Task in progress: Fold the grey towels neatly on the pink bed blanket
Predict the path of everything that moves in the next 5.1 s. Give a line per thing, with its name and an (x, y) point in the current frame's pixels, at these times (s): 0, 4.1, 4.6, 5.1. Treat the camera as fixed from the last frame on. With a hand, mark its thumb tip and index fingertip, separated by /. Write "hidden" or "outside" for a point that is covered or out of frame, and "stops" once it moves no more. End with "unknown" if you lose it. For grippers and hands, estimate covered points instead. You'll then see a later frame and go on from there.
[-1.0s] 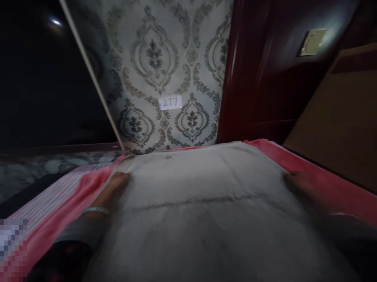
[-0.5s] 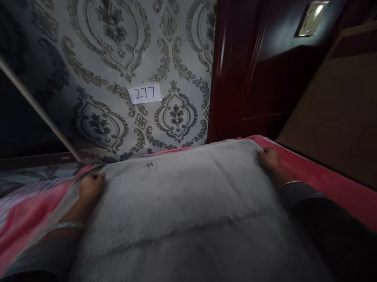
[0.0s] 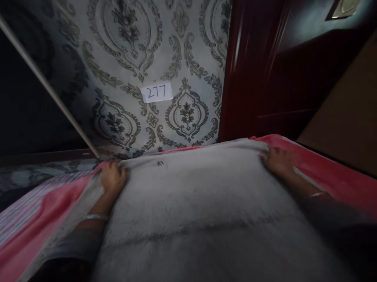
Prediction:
grey towel: (197, 218) (229, 265) (224, 256) (194, 266)
left hand: (126, 168)/(121, 162) (66, 265)/(79, 245) (55, 265)/(61, 251) (62, 255)/(67, 241)

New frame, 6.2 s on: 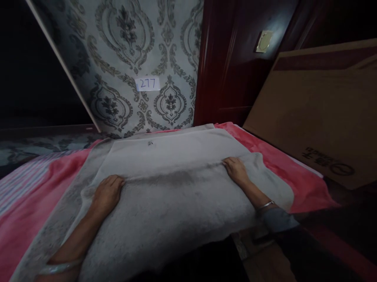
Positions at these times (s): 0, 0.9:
left hand: (124, 182)/(124, 187) (115, 191)/(113, 188)
right hand: (223, 162)/(220, 164) (243, 163)/(237, 161)

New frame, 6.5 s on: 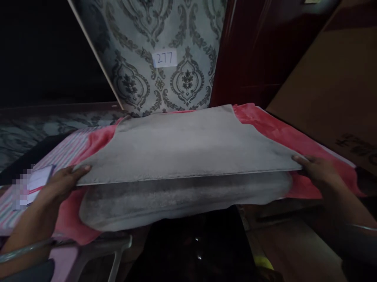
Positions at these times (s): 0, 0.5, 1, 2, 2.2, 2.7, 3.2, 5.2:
grey towel: (188, 153) (191, 159) (183, 159) (187, 156) stops
right hand: (290, 159)/(290, 162) (284, 167)/(286, 173) (255, 152)/(258, 143) (237, 142)/(238, 137) (196, 141)/(195, 133) (214, 136)/(214, 130) (208, 132)/(206, 125) (234, 156)/(231, 147)

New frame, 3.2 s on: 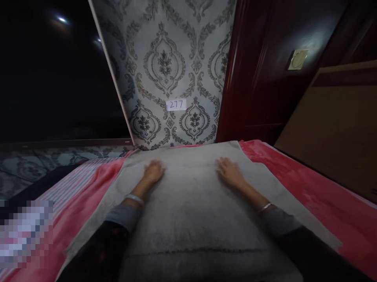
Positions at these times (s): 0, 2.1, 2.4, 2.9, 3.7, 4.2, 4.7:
left hand: (168, 169)/(166, 163) (171, 211)/(172, 194) (202, 236)/(201, 214) (169, 235)/(161, 213) (151, 199)/(150, 186) (144, 179)/(140, 172) (152, 179)/(150, 170)
right hand: (219, 170)/(216, 162) (254, 204)/(248, 191) (214, 226)/(207, 208) (218, 231)/(210, 212) (214, 231)/(207, 211) (213, 220)/(205, 205) (229, 173)/(227, 166)

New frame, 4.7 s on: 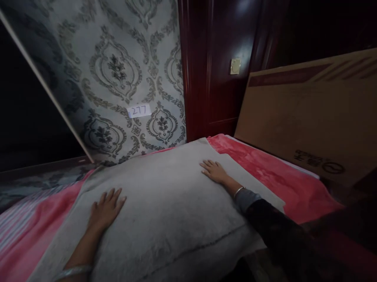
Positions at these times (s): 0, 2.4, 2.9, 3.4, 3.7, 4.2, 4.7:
grey towel: (168, 204) (178, 213) (176, 214) (187, 214) (204, 205) (200, 202) (199, 193)
left hand: (122, 199)/(119, 190) outside outside (77, 228)/(78, 218) (176, 233)/(181, 223) (173, 255)/(184, 232) (183, 230)/(191, 219)

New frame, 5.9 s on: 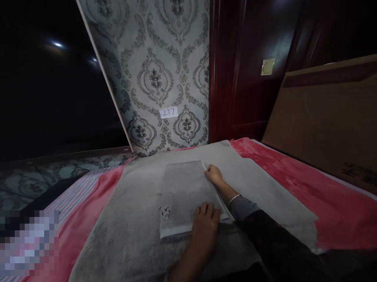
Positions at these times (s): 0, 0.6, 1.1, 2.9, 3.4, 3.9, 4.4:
grey towel: (221, 192) (223, 194) (221, 192) (191, 204) (192, 200) stops
left hand: (214, 220)/(218, 212) (228, 240)/(225, 217) (187, 218)/(189, 201) (143, 182)/(140, 181) (184, 176)/(181, 168) (182, 174)/(182, 169) (191, 191)/(188, 179)
right hand: (206, 173)/(205, 172) (208, 170)/(205, 168) (190, 185)/(190, 175) (146, 260)/(145, 231) (178, 252)/(174, 224) (242, 187)/(243, 177) (237, 182)/(239, 176)

